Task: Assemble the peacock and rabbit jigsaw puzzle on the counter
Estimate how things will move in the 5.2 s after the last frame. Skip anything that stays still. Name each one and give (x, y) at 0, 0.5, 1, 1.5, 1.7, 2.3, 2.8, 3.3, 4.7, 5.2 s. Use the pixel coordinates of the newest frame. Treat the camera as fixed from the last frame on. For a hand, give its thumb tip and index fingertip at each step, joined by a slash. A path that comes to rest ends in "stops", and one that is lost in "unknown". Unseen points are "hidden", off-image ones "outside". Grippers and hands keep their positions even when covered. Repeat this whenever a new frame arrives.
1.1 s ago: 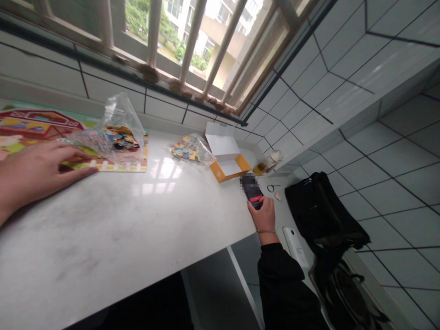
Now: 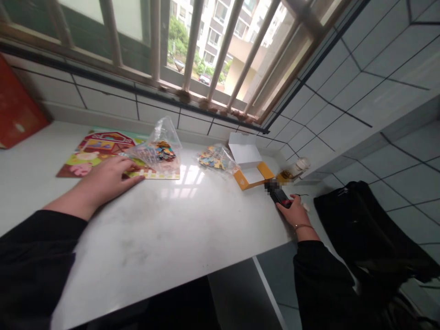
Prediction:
clear plastic bag: (157, 148) (157, 148) (154, 153) (157, 156) (153, 154) (163, 171) (161, 181) (161, 184) (139, 173) (99, 162)
pile of colorful jigsaw pieces: (160, 152) (160, 152) (156, 158) (156, 161) (153, 160) (155, 173) (154, 184) (155, 189) (152, 186) (142, 187)
left hand: (142, 176)/(137, 171) (140, 177)/(136, 174) (134, 171)/(128, 168) (121, 167)/(125, 161) (122, 166)/(129, 155) (122, 164)/(129, 166) (133, 172)/(134, 182) (134, 172)/(136, 174) (92, 146)/(109, 147) (37, 127)/(57, 135)
right hand: (277, 203)/(289, 195) (253, 188)/(257, 183) (163, 175)/(166, 155) (153, 183)/(166, 192) (154, 179)/(149, 178) (168, 180)/(167, 179) (161, 179)/(159, 168) (160, 185)/(163, 174) (187, 176)/(182, 178) (170, 175)/(168, 174)

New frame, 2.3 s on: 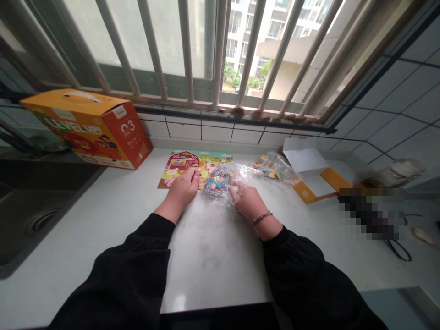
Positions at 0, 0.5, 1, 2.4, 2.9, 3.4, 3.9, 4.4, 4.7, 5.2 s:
clear plastic bag: (225, 180) (225, 189) (224, 191) (210, 182) (188, 174) (157, 163) (131, 155) (212, 182) (283, 142) (291, 151)
pile of colorful jigsaw pieces: (219, 182) (219, 191) (219, 196) stops
left hand: (198, 175)/(201, 177) (205, 181)/(204, 190) (205, 181)/(206, 183) (185, 163)/(192, 162) (158, 153)/(167, 158) (114, 141)/(137, 140) (94, 143)/(110, 136) (187, 161)/(191, 166) (182, 169)/(181, 170) (199, 184)/(196, 179)
right hand: (231, 189)/(230, 187) (227, 188)/(223, 177) (225, 193)/(225, 182) (248, 185)/(244, 187) (234, 184)/(230, 183) (234, 184)/(231, 179) (234, 181)/(233, 171) (240, 175)/(237, 175) (299, 163)/(299, 164) (269, 165)/(277, 162)

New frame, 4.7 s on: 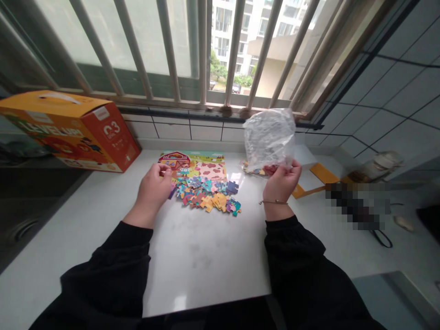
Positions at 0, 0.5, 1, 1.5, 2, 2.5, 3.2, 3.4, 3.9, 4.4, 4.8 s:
clear plastic bag: (269, 139) (278, 148) stops
brown jigsaw piece: hidden hidden hidden hidden hidden hidden hidden hidden hidden (204, 202) (205, 238)
left hand: (169, 170)/(169, 171) (188, 184)/(185, 180) (209, 210)/(209, 194) (208, 211)/(204, 199) (211, 206)/(209, 196) (205, 198)/(207, 188) (210, 210)/(213, 209) (215, 216)/(216, 212) (218, 222)/(222, 218) (203, 190)/(206, 181) (206, 202)/(204, 183)
right hand: (284, 159)/(285, 160) (256, 163)/(264, 159) (221, 211)/(223, 196) (215, 214)/(213, 193) (213, 206)/(216, 200) (222, 196)/(223, 194) (231, 226)/(223, 197) (238, 216)/(236, 199) (247, 194)/(248, 187) (214, 193)/(210, 181) (210, 195)/(212, 180)

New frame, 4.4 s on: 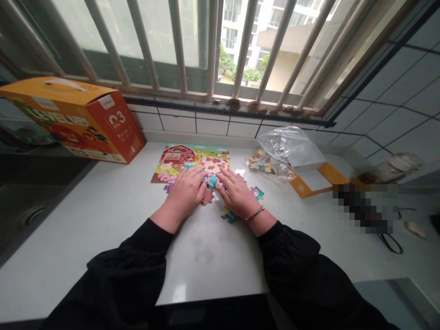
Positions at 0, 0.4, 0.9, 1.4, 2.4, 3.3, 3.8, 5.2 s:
brown jigsaw piece: (208, 197) (205, 237) stops
purple jigsaw piece: (170, 187) (170, 187) (166, 198) hidden hidden (156, 199) hidden (137, 207)
left hand: (207, 185)/(210, 176) (210, 197)/(208, 178) (212, 206)/(209, 182) (196, 187)/(185, 171) (200, 188)/(188, 171) (213, 202)/(205, 178) (193, 183)/(179, 169) (189, 180)/(173, 169)
right hand: (218, 189)/(214, 176) (213, 191)/(216, 175) (227, 182)/(236, 171) (206, 201)/(207, 180) (209, 190)/(214, 173) (215, 184)/(227, 170) (201, 199)/(207, 179) (202, 196)/(208, 177)

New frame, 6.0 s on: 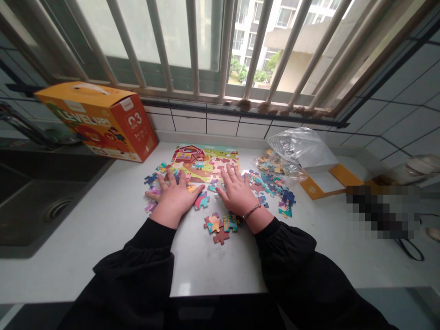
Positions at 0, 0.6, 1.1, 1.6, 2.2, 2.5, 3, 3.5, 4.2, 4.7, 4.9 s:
pile of colorful jigsaw pieces: (219, 192) (219, 190) (218, 193) (219, 196) (222, 195) (222, 195) (224, 192) (223, 191) (224, 190) (229, 191) (230, 192)
brown jigsaw piece: (221, 236) (221, 238) (222, 240) (224, 236) (224, 236) (224, 236) (219, 244) (227, 243) stops
teal jigsaw piece with red arc: hidden (205, 224) (199, 236) (199, 236) (199, 236) (199, 236) (199, 237) (200, 237) stops
orange and teal jigsaw pieces: (217, 223) (223, 228) (228, 232) (243, 245) (245, 246) (245, 246) (236, 264) (236, 270) stops
left hand: (203, 183)/(183, 170) (200, 206)/(196, 189) (197, 229)/(186, 206) (183, 228)/(181, 216) (171, 234)/(180, 224) (182, 235)/(190, 219) (195, 235)/(193, 212) (208, 226)/(208, 206) (214, 184)/(212, 171) (227, 201)/(235, 188) (234, 208)/(241, 198)
right hand: (216, 189)/(221, 170) (201, 238)/(204, 206) (216, 234)/(224, 205) (244, 250)/(250, 220) (285, 237)/(290, 218) (290, 227)/(295, 209) (223, 225)/(230, 199) (226, 206)/(230, 186) (230, 184)/(236, 172) (240, 184)/(248, 174) (250, 188)/(260, 178)

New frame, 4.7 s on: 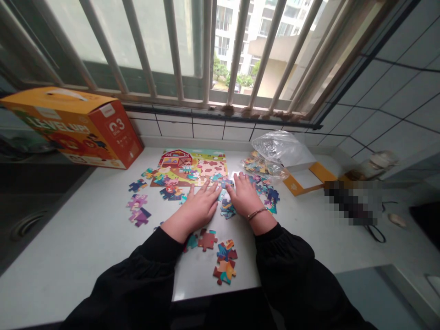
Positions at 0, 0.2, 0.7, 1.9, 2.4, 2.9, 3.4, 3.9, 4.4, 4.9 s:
dark blue jigsaw piece: (273, 195) (273, 195) (273, 195) (272, 195) (288, 202) (305, 209) stops
left hand: (215, 203)/(222, 190) (222, 210)/(229, 200) (231, 200)/(231, 187) (241, 202)/(241, 187) (240, 203)/(241, 188) (240, 203)/(241, 188) (240, 203)/(240, 188) (240, 202)/(241, 188) (239, 203)/(239, 189) (248, 218)/(253, 202)
right hand: (228, 186)/(235, 176) (237, 190)/(247, 179) (245, 222)/(249, 205) (267, 205)/(269, 193) (276, 206)/(288, 199) (267, 201)/(272, 187) (261, 182)/(266, 175) (272, 182)/(267, 181) (263, 194)/(270, 182) (257, 198)/(265, 184)

